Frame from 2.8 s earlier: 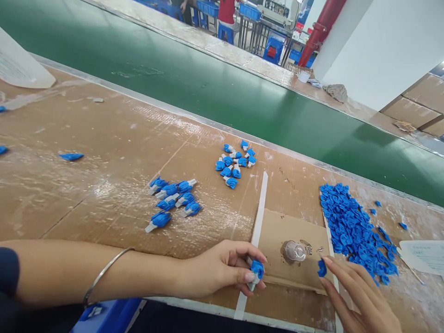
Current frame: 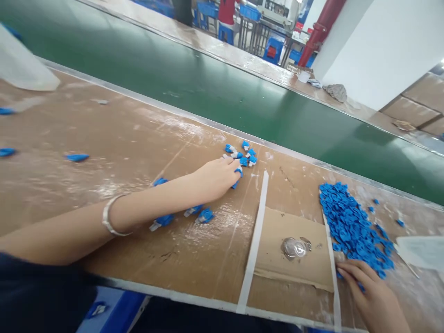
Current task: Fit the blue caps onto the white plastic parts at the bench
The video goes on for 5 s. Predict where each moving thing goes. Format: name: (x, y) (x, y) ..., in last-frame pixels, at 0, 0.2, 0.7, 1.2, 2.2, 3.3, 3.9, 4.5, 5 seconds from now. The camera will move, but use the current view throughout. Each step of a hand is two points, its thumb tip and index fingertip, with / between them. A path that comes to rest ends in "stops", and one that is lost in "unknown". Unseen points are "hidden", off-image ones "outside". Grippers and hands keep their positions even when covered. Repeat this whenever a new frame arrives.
blue and white plastic part: hidden hidden (269, 290) (266, 282) (262, 273) (218, 210) stops
blue plastic cap: hidden hidden hidden (302, 250) (274, 277) hidden hidden hidden hidden
blue and white plastic part: hidden hidden hidden (239, 171) (239, 171) (239, 171) (245, 177) (264, 233) (272, 245)
blue plastic cap: hidden hidden hidden hidden hidden hidden hidden (319, 257) (301, 258)
left hand: (227, 178)/(230, 183) (239, 195)/(241, 199) (266, 313)/(276, 295) (266, 296)/(276, 285) (266, 286)/(272, 277) (229, 188)/(225, 187) (243, 184)/(243, 179) (279, 241)/(275, 236) (284, 260)/(280, 243)
right hand: (348, 274)/(341, 270) (344, 272)/(337, 264) (344, 281)/(337, 261) (309, 258)/(304, 235) (274, 289)/(279, 273) (338, 254)/(332, 245) (339, 273)/(329, 255) (324, 266)/(319, 248) (304, 269)/(307, 250)

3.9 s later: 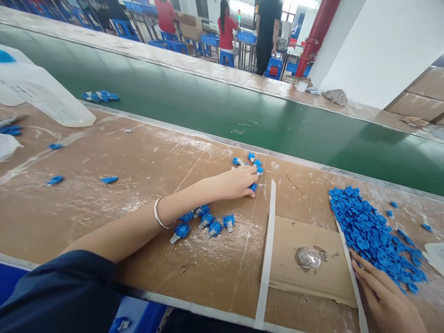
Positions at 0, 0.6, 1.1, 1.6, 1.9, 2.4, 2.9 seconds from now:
blue and white plastic part: (253, 187) (276, 242) (284, 253) (288, 262) (287, 266) (285, 271) hidden
blue plastic cap: hidden (335, 265) (316, 267) (303, 271) (294, 268) (290, 271) hidden
left hand: (252, 194)/(251, 189) (291, 249)/(287, 244) (297, 268)/(293, 251) (295, 271)/(295, 256) (293, 273)/(290, 259) (290, 283)/(289, 271) (243, 235)/(238, 236)
right hand: (361, 285)/(348, 265) (341, 276)/(333, 256) (320, 278)/(321, 257) (305, 282)/(313, 264) (293, 276)/(293, 269) (298, 298)/(302, 272) (350, 247)/(344, 239)

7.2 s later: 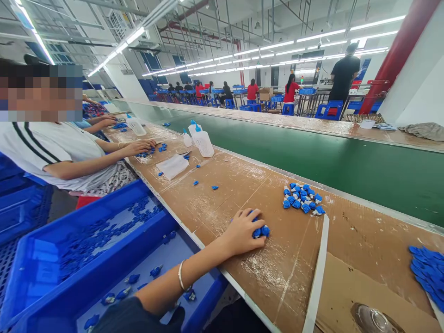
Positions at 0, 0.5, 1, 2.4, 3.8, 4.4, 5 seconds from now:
bunch of blue and white plastic parts: (259, 229) (175, 286) (175, 286) hidden hidden hidden hidden
blue and white plastic part: hidden hidden hidden (340, 292) (333, 288) (332, 288) (327, 285)
blue plastic cap: hidden hidden outside (359, 311) (383, 331) (357, 311) (333, 286)
left hand: (263, 238)/(264, 228) (202, 245)/(205, 235) (277, 203)/(289, 206) (344, 300)/(340, 291) (339, 294)/(335, 289) (334, 289)/(337, 289) (333, 287)/(331, 288)

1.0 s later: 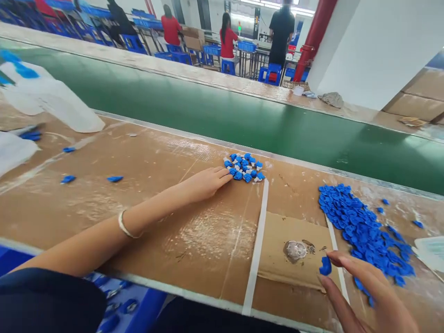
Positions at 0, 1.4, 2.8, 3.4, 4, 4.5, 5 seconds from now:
white glue bottle with blue nozzle: (431, 253) (431, 253) (431, 253) (431, 253) (431, 253) outside (399, 244)
blue and white plastic part: hidden (277, 256) (273, 252) (272, 253) (268, 250) (267, 240) (256, 216)
blue plastic cap: (325, 266) (287, 260) (302, 261) (287, 255) (269, 247) hidden hidden
left hand: (216, 181)/(231, 181) (275, 262)/(274, 249) (272, 255)/(271, 247) (268, 253)/(273, 246) (268, 250)/(268, 247) (275, 246)/(274, 244) (258, 217)/(263, 222)
right hand: (329, 286)/(332, 262) (292, 270)/(299, 257) (305, 270)/(315, 263) (291, 261)/(294, 254) (265, 277)/(266, 251) outside (379, 245)/(421, 242)

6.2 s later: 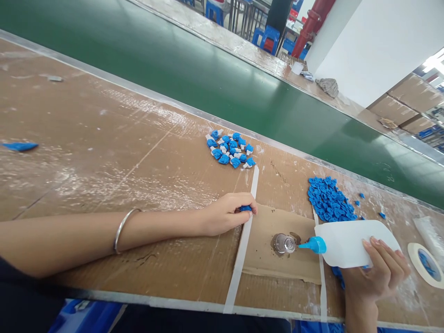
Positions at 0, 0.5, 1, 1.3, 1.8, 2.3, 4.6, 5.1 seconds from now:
white glue bottle with blue nozzle: (355, 243) (355, 242) (350, 241) (412, 242) (432, 241) (413, 238) stops
blue and white plastic part: (245, 209) (245, 209) (246, 210) (243, 226) (203, 199) (160, 170) stops
left hand: (249, 213)/(254, 218) (249, 213)/(254, 218) (248, 213)/(254, 218) (246, 227)/(244, 236) (182, 183)/(187, 191) (221, 139)/(216, 122) (207, 188)/(204, 189) (200, 200)/(199, 206)
right hand: (354, 243)/(361, 248) (350, 240)/(361, 247) (346, 238)/(359, 238) (368, 231)/(414, 234) (396, 223)/(420, 234) (390, 237)/(391, 231) unknown

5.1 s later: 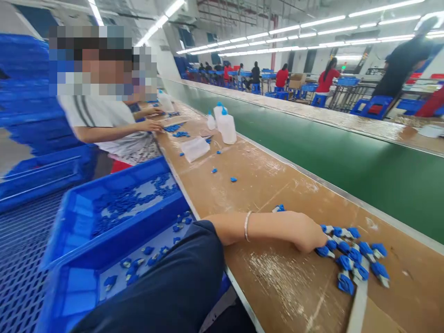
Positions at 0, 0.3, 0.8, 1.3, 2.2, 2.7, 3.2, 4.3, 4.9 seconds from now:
blue and white plastic part: hidden hidden outside outside outside (326, 295) hidden (286, 223) (286, 223)
blue and white plastic part: hidden hidden (325, 246) (325, 246) (325, 246) (325, 246) (325, 246) hidden outside
left hand: (303, 246)/(304, 252) (303, 242)/(307, 245) outside outside outside (317, 301)/(318, 307) (317, 238)/(315, 243) (340, 286)/(353, 296) outside

